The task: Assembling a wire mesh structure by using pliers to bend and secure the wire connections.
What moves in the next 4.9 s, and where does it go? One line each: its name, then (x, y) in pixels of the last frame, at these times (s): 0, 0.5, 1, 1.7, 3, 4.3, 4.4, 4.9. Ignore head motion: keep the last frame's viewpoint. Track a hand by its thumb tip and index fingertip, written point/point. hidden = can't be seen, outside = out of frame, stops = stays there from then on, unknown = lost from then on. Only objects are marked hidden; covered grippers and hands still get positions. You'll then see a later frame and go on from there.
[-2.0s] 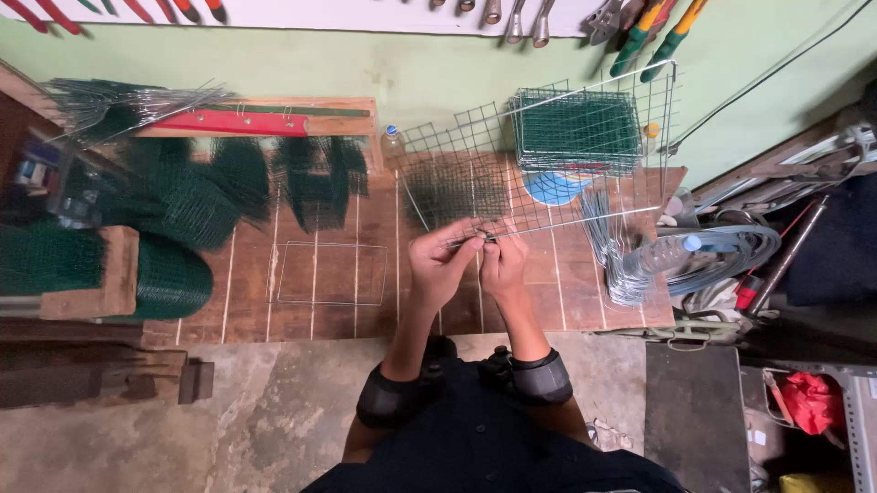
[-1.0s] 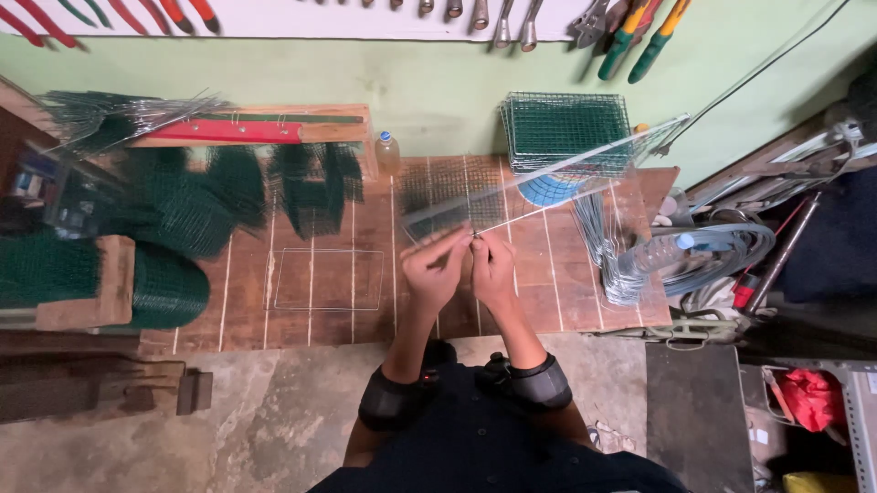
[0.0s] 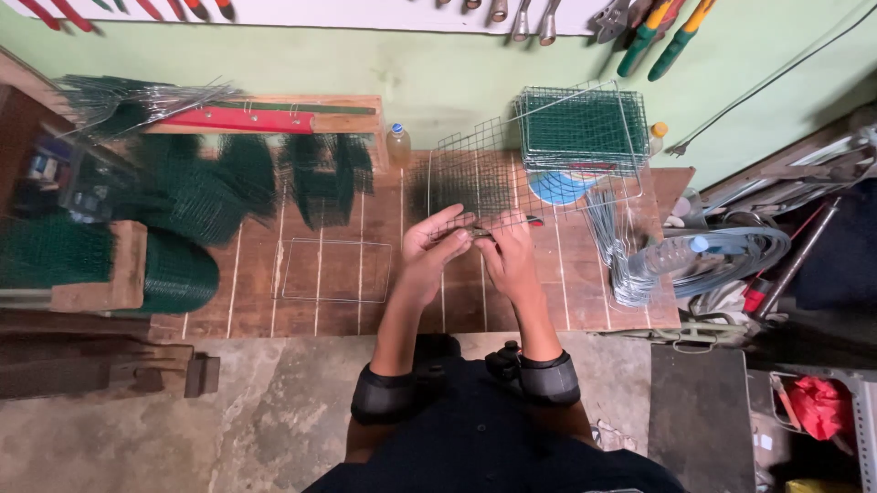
wire mesh panel with silver frame: (534, 160) (542, 171) (542, 181) (536, 166) (507, 147) (419, 154) (409, 152) (396, 144)
red-handled pliers: (504, 229) (503, 231) (505, 230) (496, 240) (507, 232) (488, 185) (482, 186) (493, 172)
left hand: (461, 233)/(460, 207) (465, 236)/(468, 212) (467, 235)/(471, 213) (472, 237)/(468, 207) (460, 222)/(445, 187) (366, 206)/(368, 181) (357, 201)/(359, 178) (334, 178)/(330, 152)
right hand: (476, 240)/(481, 224) (478, 246)/(485, 227) (477, 245)/(485, 227) (484, 239)/(483, 241) (499, 211)/(503, 201) (479, 162)/(473, 161) (472, 165)/(465, 157) (468, 163)/(466, 146)

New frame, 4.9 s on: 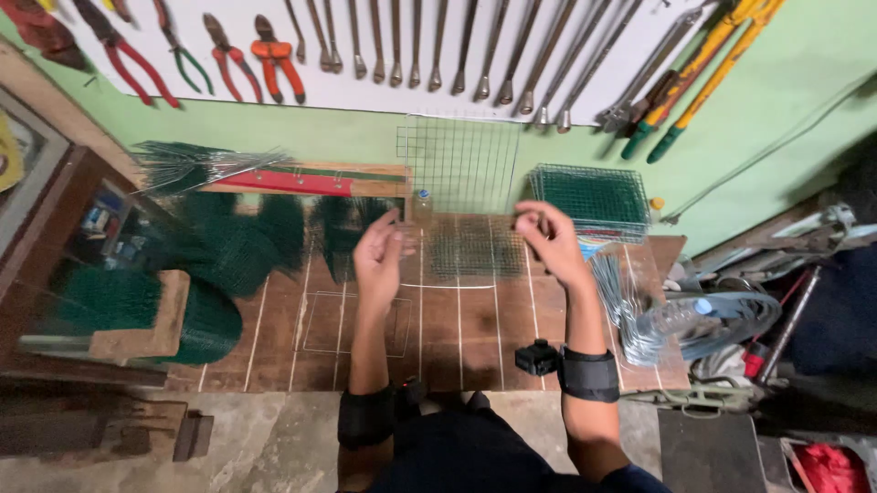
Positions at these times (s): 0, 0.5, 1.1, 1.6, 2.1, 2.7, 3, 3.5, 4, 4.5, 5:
wire mesh panel with silver frame: (456, 205) (441, 176) (484, 166) (489, 153) (487, 145) (495, 143) (493, 146) (500, 146) (489, 144) (497, 153) (485, 225)
red-handled pliers: (541, 233) (547, 243) (530, 276) (535, 271) (538, 273) (535, 270) (537, 270) (537, 271) (532, 266) (554, 271) (581, 282)
left hand: (399, 233)/(396, 210) (386, 217)/(377, 194) (439, 250)/(422, 211) (450, 254)/(433, 211) (431, 245)/(422, 205) (467, 251)/(447, 215) (469, 249)/(465, 229) (468, 248)/(467, 239) (463, 248)/(458, 238) (442, 246)/(443, 236) (399, 249)/(401, 231)
right hand: (520, 225)/(516, 210) (523, 239)/(524, 201) (515, 252)/(525, 234) (535, 244)/(542, 234) (517, 260)/(537, 235) (509, 254)/(524, 241) (509, 255)/(523, 243) (508, 256)/(519, 244) (501, 254)/(511, 243) (569, 243)/(570, 224) (637, 262)/(575, 234)

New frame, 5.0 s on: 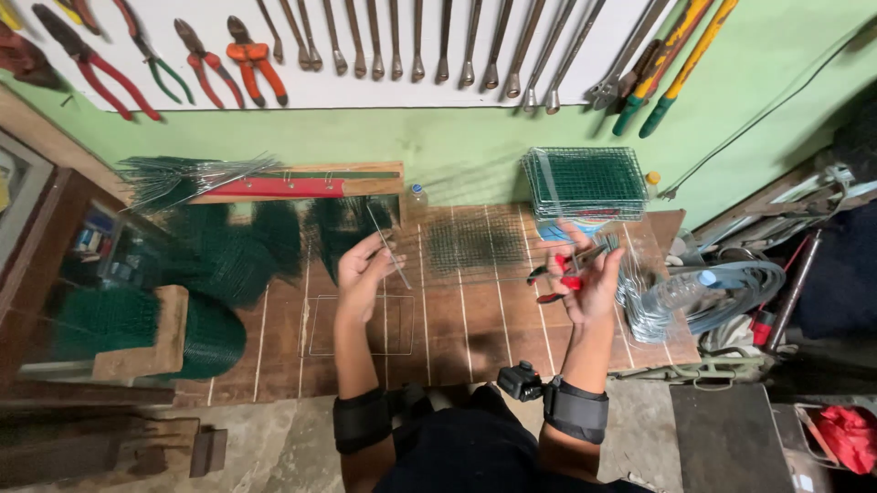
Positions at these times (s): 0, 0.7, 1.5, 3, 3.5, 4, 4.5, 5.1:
wire mesh panel with silver frame: (473, 219) (425, 251) (469, 139) (466, 149) (462, 149) (455, 151) (445, 157) (459, 161)
red-handled pliers: (573, 270) (528, 272) (506, 254) (502, 268) (496, 270) (495, 272) (498, 268) (510, 271)
left hand: (387, 251)/(388, 232) (301, 239)/(310, 215) (442, 236)/(425, 205) (455, 252)/(438, 229) (461, 258)/(443, 231) (451, 258)/(441, 235) (455, 260)/(441, 237) (468, 263)/(447, 231)
right hand: (628, 246)/(564, 222) (515, 254)/(509, 253) (483, 238)/(498, 219) (482, 253)/(520, 205) (476, 255)/(511, 208) (475, 261)/(509, 210) (478, 257)/(504, 213) (485, 258)/(498, 230)

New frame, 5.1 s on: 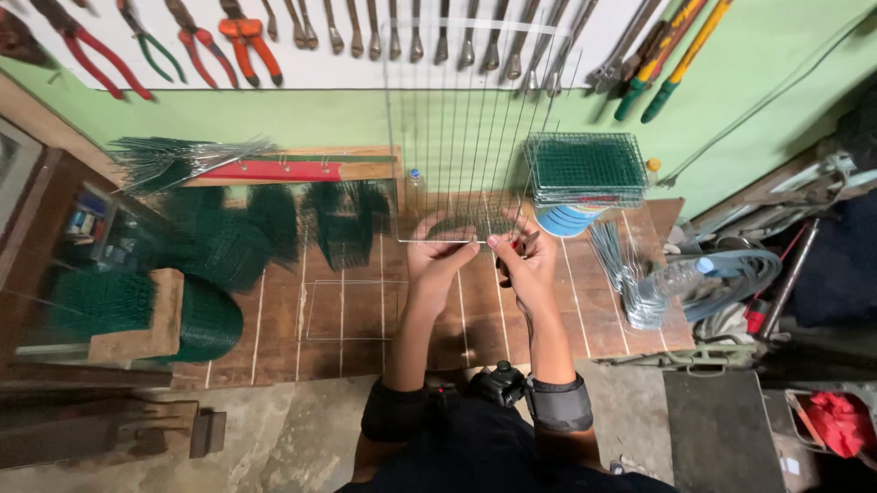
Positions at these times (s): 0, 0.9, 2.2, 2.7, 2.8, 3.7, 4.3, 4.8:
wire mesh panel with silver frame: (466, 140) (456, 126) (454, 134) (467, 135) (464, 140) (407, 141) (415, 146) (414, 146)
red-handled pliers: (515, 253) (507, 255) (514, 246) (514, 258) (514, 258) (474, 257) stops
left hand: (474, 245)/(452, 212) (466, 233)/(448, 205) (472, 234)/(461, 205) (478, 243)/(475, 222) (479, 244)/(479, 230) (458, 238)/(439, 212) stops
right hand: (490, 240)/(504, 212) (495, 229)/(518, 203) (488, 236)/(508, 214) (496, 238)/(518, 240) (496, 237)/(519, 241) (477, 244)/(469, 260) (473, 248)/(461, 254) (474, 248)/(460, 255)

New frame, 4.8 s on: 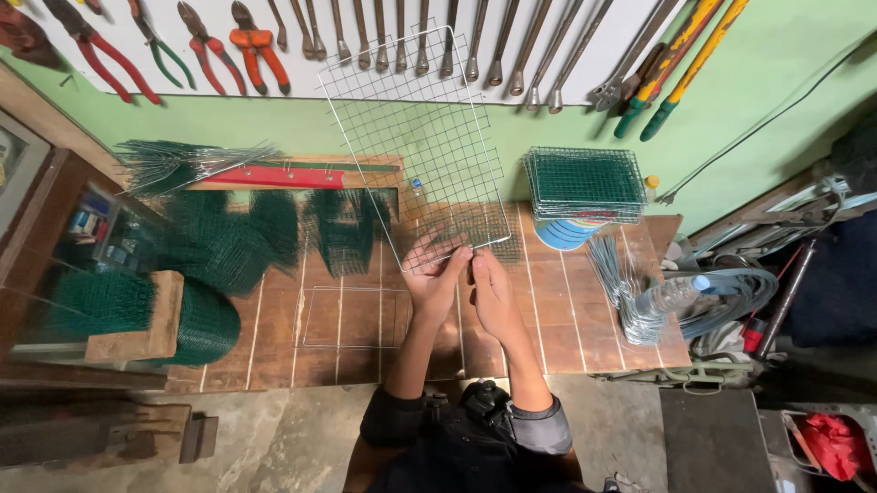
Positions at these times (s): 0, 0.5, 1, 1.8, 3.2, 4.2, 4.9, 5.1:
wire mesh panel with silver frame: (422, 157) (423, 160) (421, 157) (431, 162) (446, 172) (471, 182) (490, 193) (487, 188)
red-handled pliers: (478, 271) (474, 273) (475, 272) (477, 286) (482, 284) (513, 263) stops
left hand: (463, 249)/(445, 225) (462, 250)/(442, 225) (462, 250)/(442, 225) (465, 255)/(456, 238) (468, 258)/(463, 246) (470, 260)/(463, 241) (476, 267)/(474, 248) (481, 266)/(477, 245)
right hand: (479, 258)/(464, 264) (478, 257)/(461, 262) (478, 259)/(467, 275) (484, 258)/(475, 284) (485, 258)/(478, 282) (488, 270)/(490, 260) (489, 279)/(494, 264) (492, 280)/(495, 261)

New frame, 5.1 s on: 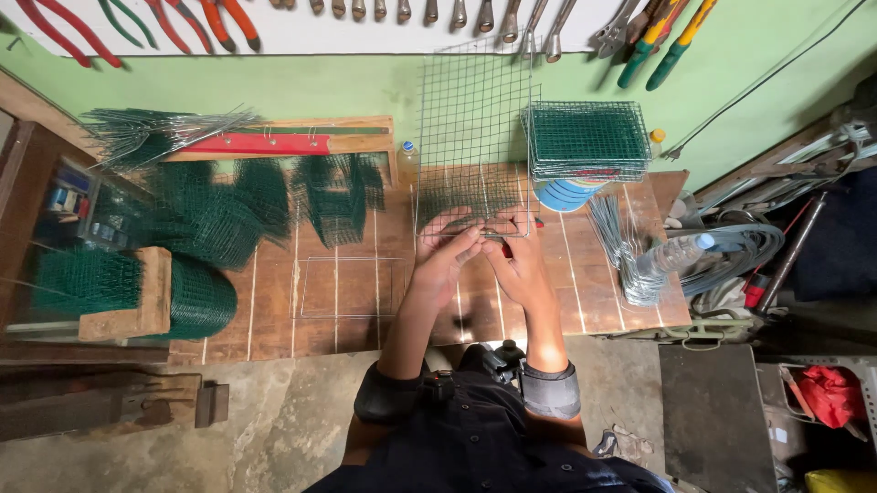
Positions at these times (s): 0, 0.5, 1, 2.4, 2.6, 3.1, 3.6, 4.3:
wire mesh panel with silver frame: (474, 148) (472, 146) (470, 143) (484, 145) (479, 143) (464, 138) (452, 136) (444, 137)
left hand: (471, 232)/(466, 210) (471, 233)/(467, 211) (473, 232)/(466, 210) (487, 239)/(479, 220) stops
right hand: (481, 247)/(485, 227) (482, 244)/(486, 227) (483, 240)/(491, 230) (495, 244)/(503, 230) (490, 245)/(501, 230) (493, 240)/(498, 232) (495, 236)/(498, 245) (499, 236)/(496, 248)

